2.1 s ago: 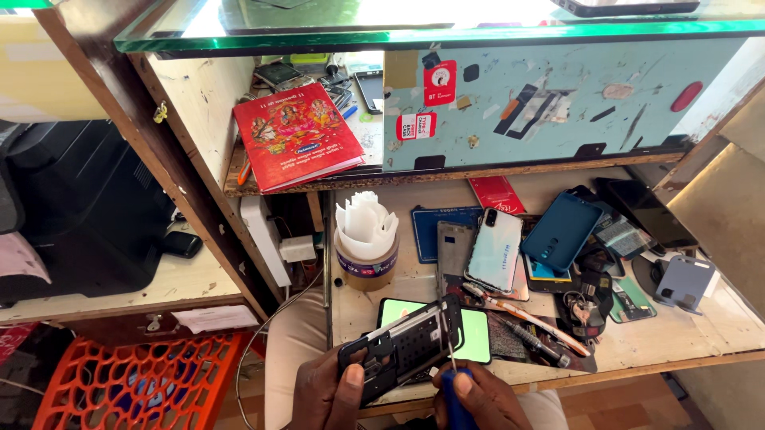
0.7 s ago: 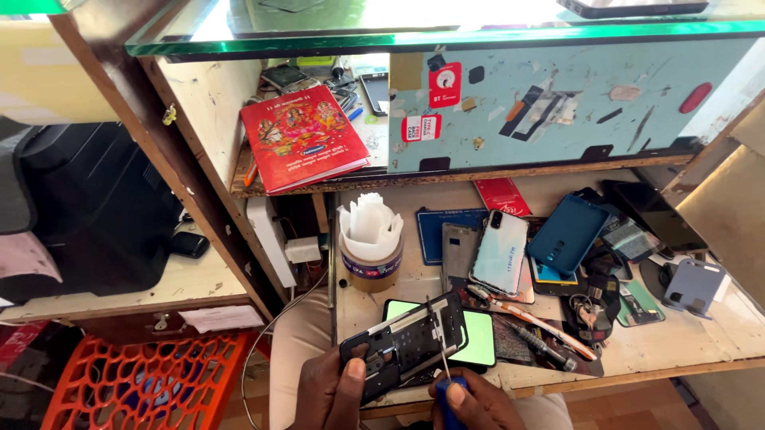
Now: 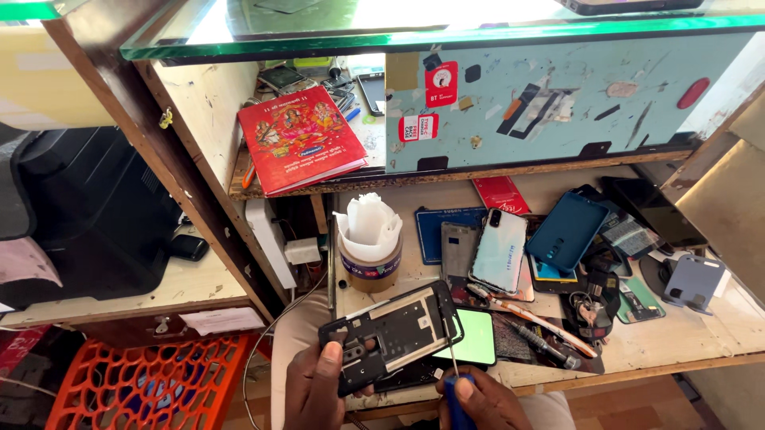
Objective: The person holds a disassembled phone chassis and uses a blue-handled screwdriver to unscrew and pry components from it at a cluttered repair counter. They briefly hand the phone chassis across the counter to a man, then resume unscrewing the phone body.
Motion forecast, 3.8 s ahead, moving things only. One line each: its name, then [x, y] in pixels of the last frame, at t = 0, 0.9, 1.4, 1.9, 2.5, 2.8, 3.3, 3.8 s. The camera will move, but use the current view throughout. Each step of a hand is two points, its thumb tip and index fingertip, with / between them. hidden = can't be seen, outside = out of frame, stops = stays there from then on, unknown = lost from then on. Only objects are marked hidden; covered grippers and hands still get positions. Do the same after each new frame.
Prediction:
black disassembled phone chassis: [390, 338] [387, 334] [378, 284] [360, 271] [362, 273] [367, 275] [342, 276] [339, 278]
blue-handled screwdriver: [457, 381] [462, 373] hidden hidden [427, 390] stops
left hand: [330, 344]/[363, 339] [327, 345]/[357, 342] [323, 276]/[337, 274] [344, 322]/[346, 292] [325, 320]/[354, 303] [337, 321]/[357, 320] [366, 334]/[360, 305] [368, 333]/[360, 305]

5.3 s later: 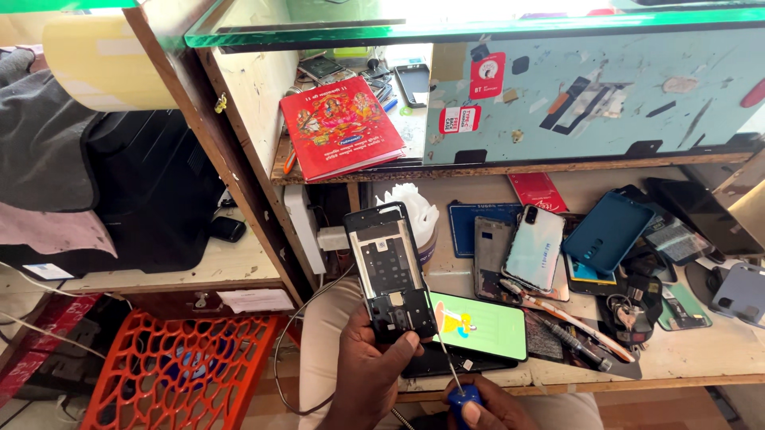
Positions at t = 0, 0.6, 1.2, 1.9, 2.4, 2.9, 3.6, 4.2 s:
black disassembled phone chassis: [390, 274] [391, 275] [398, 276] [409, 277] [421, 289] [428, 290] [435, 296] [444, 301]
blue-handled screwdriver: [460, 389] [461, 390] [461, 388] [461, 387] [463, 388] [468, 385] [469, 381] [487, 375]
left hand: [413, 333]/[406, 304] [411, 336]/[407, 305] [413, 340]/[408, 304] [414, 341]/[415, 307] [415, 352]/[421, 313] [417, 352]/[424, 315] [423, 361]/[428, 322] [420, 364]/[412, 283]
right hand: [470, 405]/[450, 397] [472, 406]/[452, 396] [473, 405]/[451, 396] [474, 401]/[452, 393] [479, 401]/[454, 394] [481, 403]/[456, 392] [483, 396]/[460, 388] [502, 390]/[476, 382]

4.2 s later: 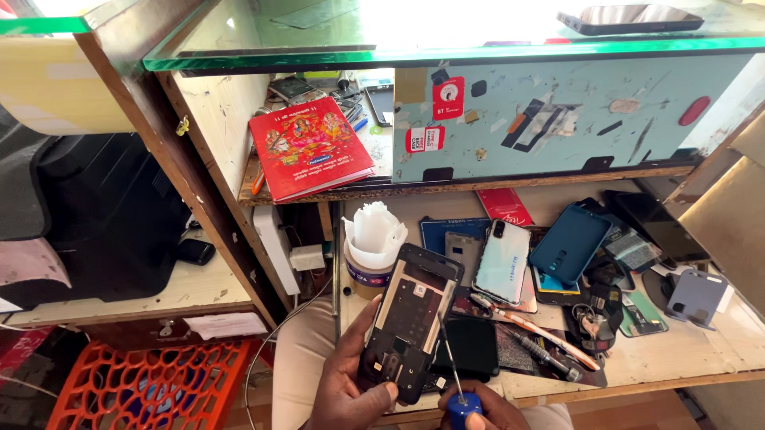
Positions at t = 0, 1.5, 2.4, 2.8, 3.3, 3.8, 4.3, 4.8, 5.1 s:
black disassembled phone chassis: [411, 321] [374, 303] [356, 309] [349, 308] [338, 312] [341, 313] [353, 315] [356, 316] [359, 319]
blue-handled screwdriver: [460, 394] [454, 404] [437, 408] [428, 413] [433, 407] [432, 410] [439, 407] [453, 398] [448, 402]
left hand: [387, 390]/[379, 304] [391, 365]/[381, 322] [359, 344]/[373, 321] [359, 334]/[373, 321] [356, 332]/[371, 331] [360, 337]/[375, 333] [368, 342]/[382, 339] [371, 344]/[387, 342] [374, 351]/[386, 346]
right hand: [474, 409]/[450, 401] outside/[438, 408] [439, 422]/[426, 407] [424, 429]/[419, 406] [434, 422]/[424, 406] [429, 422]/[420, 405] [441, 422]/[428, 407] [462, 421]/[441, 405] [457, 421]/[438, 408]

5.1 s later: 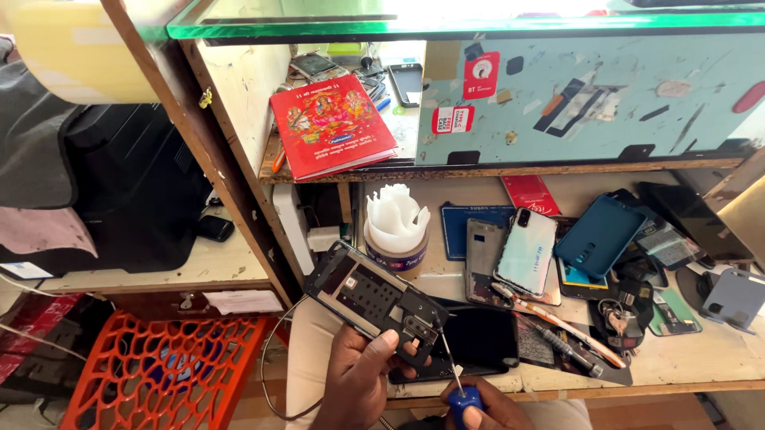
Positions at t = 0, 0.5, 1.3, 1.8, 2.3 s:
black disassembled phone chassis: [375, 302] [378, 306] [378, 310] [374, 320] [387, 323]
blue-handled screwdriver: [461, 391] [460, 392] [469, 388] [453, 396] [448, 400]
left hand: [390, 335]/[403, 331] [392, 340]/[406, 335] [368, 329]/[386, 314] [371, 336]/[372, 306] [377, 341]/[376, 300]
right hand: [470, 410]/[450, 396] [471, 411]/[451, 396] [480, 408]/[456, 393] [464, 417]/[443, 405] [453, 414]/[438, 397]

